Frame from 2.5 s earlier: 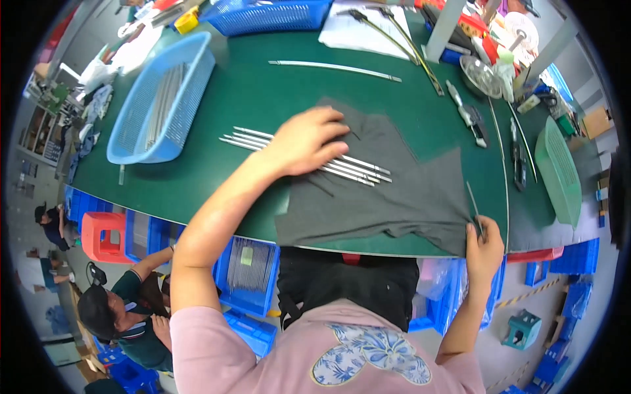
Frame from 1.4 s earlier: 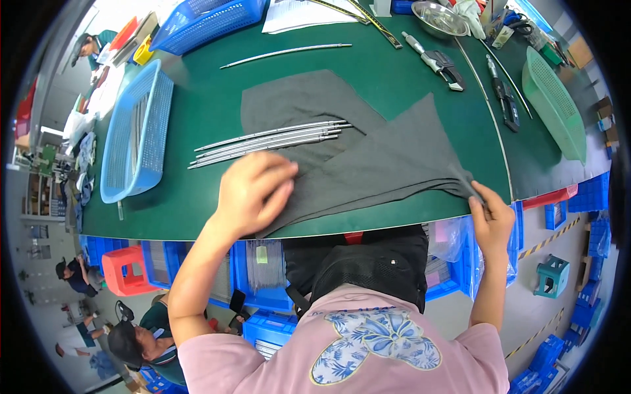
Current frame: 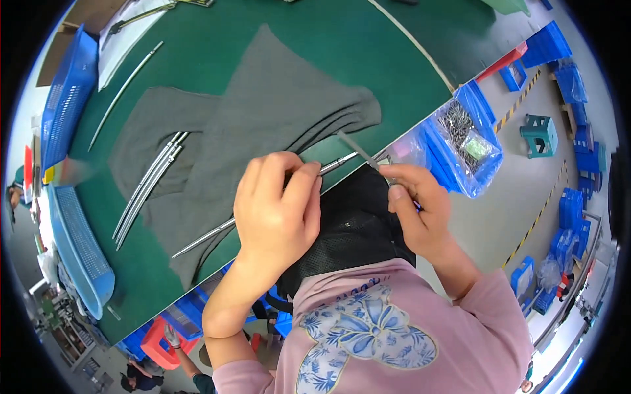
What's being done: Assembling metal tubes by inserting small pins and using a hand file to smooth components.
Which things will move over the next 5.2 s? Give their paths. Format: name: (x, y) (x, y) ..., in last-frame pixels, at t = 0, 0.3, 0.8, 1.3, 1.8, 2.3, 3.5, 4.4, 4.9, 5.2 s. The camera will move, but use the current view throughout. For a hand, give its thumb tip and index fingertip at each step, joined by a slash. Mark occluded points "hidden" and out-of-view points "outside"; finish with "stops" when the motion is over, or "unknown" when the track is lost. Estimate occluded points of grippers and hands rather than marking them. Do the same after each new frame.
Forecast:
gray cloth: (237, 143) (236, 136) (181, 136) (194, 155) stops
flat hand file: (370, 160) (368, 135) (374, 130) (358, 166) (364, 173) (347, 175) (347, 173) (349, 177) (350, 179) (345, 162)
left hand: (309, 180)/(313, 167) (311, 166)/(315, 148) (272, 157)/(256, 132) (317, 177)/(317, 164) (318, 182)/(320, 169) (319, 177)/(320, 165) stops
right hand: (394, 184)/(384, 164) (390, 163)/(381, 141) (394, 164)/(383, 142) (380, 198)/(370, 175) (381, 202)/(371, 182) (368, 207)/(357, 183) (370, 217)/(348, 186) (359, 208)/(345, 181) (362, 212)/(347, 181) (372, 207)/(351, 181)

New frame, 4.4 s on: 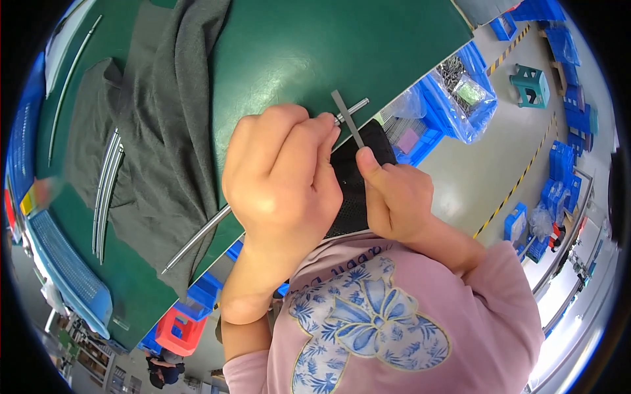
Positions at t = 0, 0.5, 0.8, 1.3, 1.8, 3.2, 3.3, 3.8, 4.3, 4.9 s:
gray cloth: (153, 138) (153, 138) (153, 138) (153, 138) (153, 138) (153, 138) (153, 138) (156, 129) (186, 123) (189, 108)
flat hand file: (353, 128) (355, 131) (348, 110) (344, 109) (334, 104) (256, 1) (245, 9) outside (321, 76) (367, 8)
left hand: (321, 129)/(325, 119) (322, 132)/(326, 123) (322, 129)/(327, 119) (321, 131)/(324, 121) (319, 129)/(321, 126) (307, 130)/(311, 127) (309, 131)/(314, 126) (321, 125)/(323, 121) (314, 122)/(316, 122) (308, 125)/(312, 119)
right hand: (367, 165)/(352, 135) (371, 169)/(354, 134) (383, 163)/(360, 134) (381, 169)/(359, 141) (385, 169)/(359, 135) (271, 29)/(277, 7) (273, 28)/(276, 14) (246, 9)/outside (347, 93)/(361, 90) (359, 30)/(368, 21)

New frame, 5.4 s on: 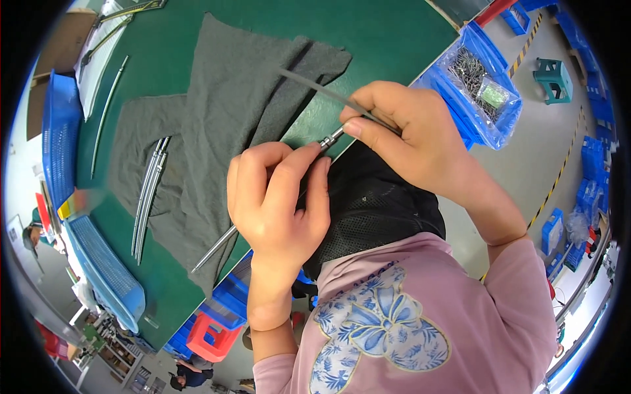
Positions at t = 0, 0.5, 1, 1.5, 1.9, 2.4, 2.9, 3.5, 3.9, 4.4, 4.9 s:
flat hand file: (343, 99) (365, 127) (352, 143) (349, 141) (357, 150) (366, 154) (365, 148) (356, 138) stops
right hand: (349, 126)/(355, 116) (399, 162)/(383, 124) (388, 178)/(361, 149) (385, 176)/(358, 147) (390, 194)/(361, 157) (407, 208)/(369, 165) (412, 207)/(371, 162) (380, 185)/(355, 150) (382, 184)/(357, 155) (392, 188)/(358, 151) (396, 193)/(359, 159)

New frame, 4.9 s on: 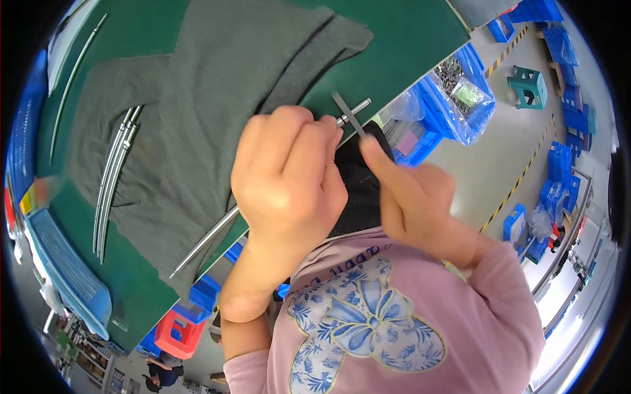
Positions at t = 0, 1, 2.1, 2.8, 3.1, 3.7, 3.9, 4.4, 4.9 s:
flat hand file: (356, 125) (342, 108) (354, 144) (337, 103) (362, 83) (388, 41) (319, 100) (262, 168) (350, 67)
metal rod with pin ends: (267, 181) (268, 178) (267, 178) (263, 183) (263, 179) (258, 189) (123, 319) (167, 301) (248, 199)
left hand: (325, 133)/(329, 124) (324, 132)/(328, 125) (316, 132)/(320, 132) (306, 138)/(310, 135) (312, 131)/(316, 128) (314, 140)/(319, 135) (154, 319)/(136, 296) (93, 353)/(90, 351) (144, 320)/(95, 312)
right hand: (390, 181)/(363, 142) (394, 169)/(360, 129) (376, 176)/(360, 147) (334, 115)/(348, 104) (348, 77)/(380, 88) (384, 84)/(386, 68) (320, 122)/(316, 120) (280, 208)/(279, 219) (366, 110)/(358, 138)

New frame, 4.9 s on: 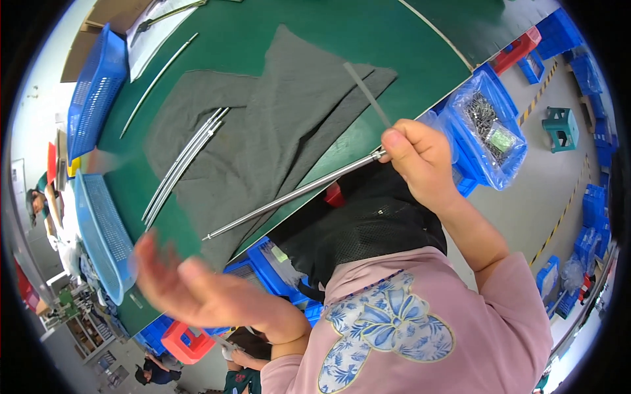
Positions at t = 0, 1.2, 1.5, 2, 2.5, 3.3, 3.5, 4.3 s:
flat hand file: (375, 104) (379, 156) (380, 157) (381, 155) (370, 138) (377, 153) (366, 129) (372, 130)
metal rod with pin ends: (294, 194) (302, 183) stops
left hand: (182, 257)/(140, 238) (356, 155)/(356, 145) (356, 154)/(356, 146) (355, 154)/(356, 147) (356, 155)/(357, 148) stops
right hand: (385, 135)/(382, 159) (399, 181)/(384, 153) (399, 193)/(382, 162) (403, 198)/(381, 160) (403, 190)/(377, 151) (392, 190)/(376, 157) (394, 185)/(373, 151) (390, 179)/(376, 148)

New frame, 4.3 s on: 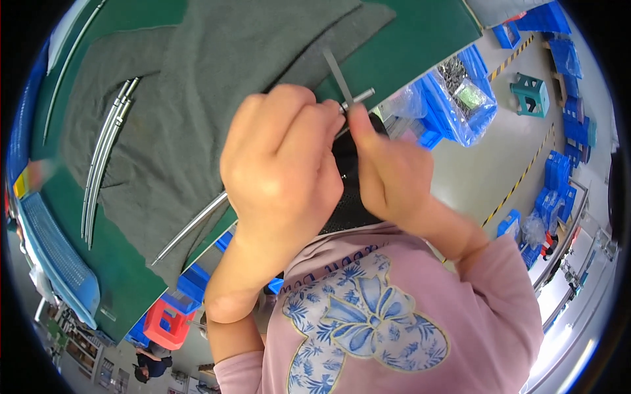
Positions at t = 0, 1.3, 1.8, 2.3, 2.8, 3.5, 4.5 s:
flat hand file: (343, 87) (327, 78) (383, 25) (353, 71) (378, 74) (363, 72) (346, 125)
left hand: (324, 128)/(332, 113) (319, 118)/(322, 113) (314, 123)/(317, 118) (312, 124)/(314, 120) unknown
right hand: (364, 147)/(350, 112) (357, 151)/(340, 110) (365, 43)/(376, 9) (349, 92)/(359, 96) (357, 95)/(369, 80) (363, 116)/(364, 101) (382, 172)/(362, 135)

